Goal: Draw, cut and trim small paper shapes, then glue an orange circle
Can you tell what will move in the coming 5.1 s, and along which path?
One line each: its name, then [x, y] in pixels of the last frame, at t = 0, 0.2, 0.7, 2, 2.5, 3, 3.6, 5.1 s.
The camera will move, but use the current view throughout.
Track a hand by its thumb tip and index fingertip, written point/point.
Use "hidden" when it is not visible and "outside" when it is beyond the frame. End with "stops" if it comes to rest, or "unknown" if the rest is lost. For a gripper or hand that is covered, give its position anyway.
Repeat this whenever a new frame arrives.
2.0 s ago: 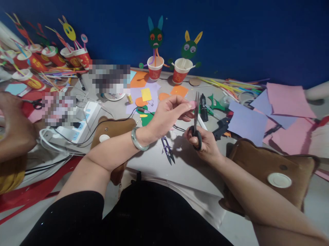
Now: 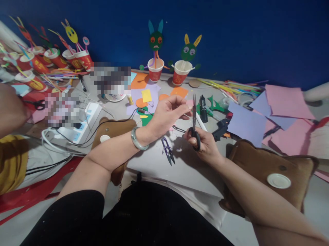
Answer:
black-handled scissors: [194, 125] [194, 124] [194, 125] [221, 114] [221, 115] [210, 120] [197, 125] [197, 123]
small rounded pink paper piece: [190, 104] [190, 103] [189, 102] [198, 122] [200, 124] [198, 118] [196, 111] [196, 111]
left hand: [192, 101]/[184, 106] [193, 100]/[183, 106] [195, 97]/[183, 105] [204, 121]/[193, 126] [205, 118]/[193, 126] [209, 115]/[191, 121] [206, 108]/[189, 117] [203, 107]/[191, 115]
right hand: [185, 137]/[189, 140] [185, 138]/[187, 140] [184, 138]/[187, 140] [195, 123]/[197, 127] [196, 123]/[198, 128] unknown

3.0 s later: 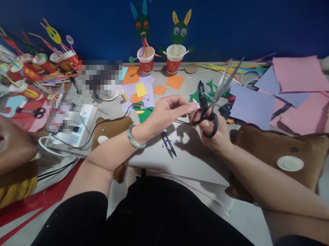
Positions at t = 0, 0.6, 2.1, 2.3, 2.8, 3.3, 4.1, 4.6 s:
black-handled scissors: [208, 107] [194, 114] stops
small rounded pink paper piece: [194, 107] [190, 100] [191, 99] [191, 99] [191, 98] [190, 98] stops
left hand: [205, 102]/[187, 111] [200, 94]/[184, 106] [198, 94]/[185, 104] [198, 94]/[186, 104] [197, 94]/[185, 103] [198, 94]/[184, 103] [197, 90]/[182, 101] [196, 89]/[181, 99]

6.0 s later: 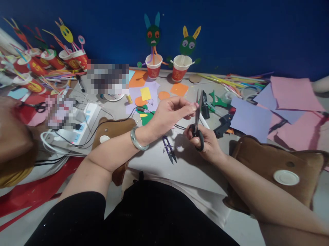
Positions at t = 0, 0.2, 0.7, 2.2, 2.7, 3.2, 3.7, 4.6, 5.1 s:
left hand: [206, 102]/[189, 110] [208, 104]/[189, 111] [209, 106]/[189, 112] [206, 102]/[187, 109] [199, 89]/[188, 106] [208, 103]/[189, 109] [206, 102]/[187, 109] [205, 100]/[185, 107] [202, 98]/[184, 106]

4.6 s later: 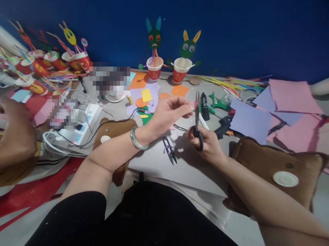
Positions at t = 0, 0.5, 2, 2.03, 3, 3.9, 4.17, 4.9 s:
black-handled scissors: [197, 122] [196, 122] [196, 123] [196, 123] [195, 123] [194, 123] [194, 123] [207, 125]
small rounded pink paper piece: [193, 105] [192, 105] [191, 104] [191, 104] [190, 102] [189, 100] [188, 99] [183, 96]
left hand: [205, 102]/[186, 108] [202, 100]/[184, 107] [203, 100]/[185, 107] [203, 100]/[185, 107] [198, 98]/[183, 105] [196, 94]/[182, 102] [197, 93]/[181, 102] [191, 87]/[179, 100]
right hand: [187, 138]/[191, 139] [186, 138]/[191, 139] [186, 138]/[190, 140] [186, 138]/[190, 140] [185, 138]/[191, 140] [182, 137]/[188, 139] [182, 136]/[189, 139] [200, 139]/[193, 138]

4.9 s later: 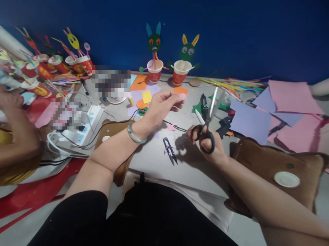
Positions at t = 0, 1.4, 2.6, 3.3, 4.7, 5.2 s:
black-handled scissors: [207, 125] [194, 123] [206, 125] [207, 125] [201, 124] [200, 122]
small rounded pink paper piece: [182, 97] [190, 109] hidden hidden hidden hidden
angular pink paper scrap: [171, 127] [171, 127] [171, 127] [171, 127] [182, 120] [186, 100]
left hand: [190, 89]/[178, 101] [197, 106]/[183, 112] [157, 128]/[157, 127] [162, 120]/[166, 122] [180, 121]/[176, 119] [184, 103]/[177, 104]
right hand: [200, 139]/[193, 139] [187, 138]/[190, 141] [187, 141]/[192, 140] [187, 139]/[193, 140] [183, 136]/[189, 137] [184, 131]/[189, 136]

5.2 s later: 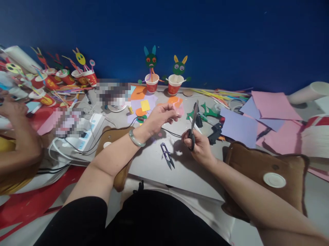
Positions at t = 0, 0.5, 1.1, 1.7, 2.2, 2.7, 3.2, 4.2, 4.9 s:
angular pink paper scrap: [178, 108] [182, 111] [182, 114] stops
left hand: [177, 111]/[171, 112] [181, 112]/[175, 112] [184, 115]/[176, 116] stops
right hand: [179, 136]/[184, 141] [176, 142]/[179, 139] [180, 141]/[180, 142] stops

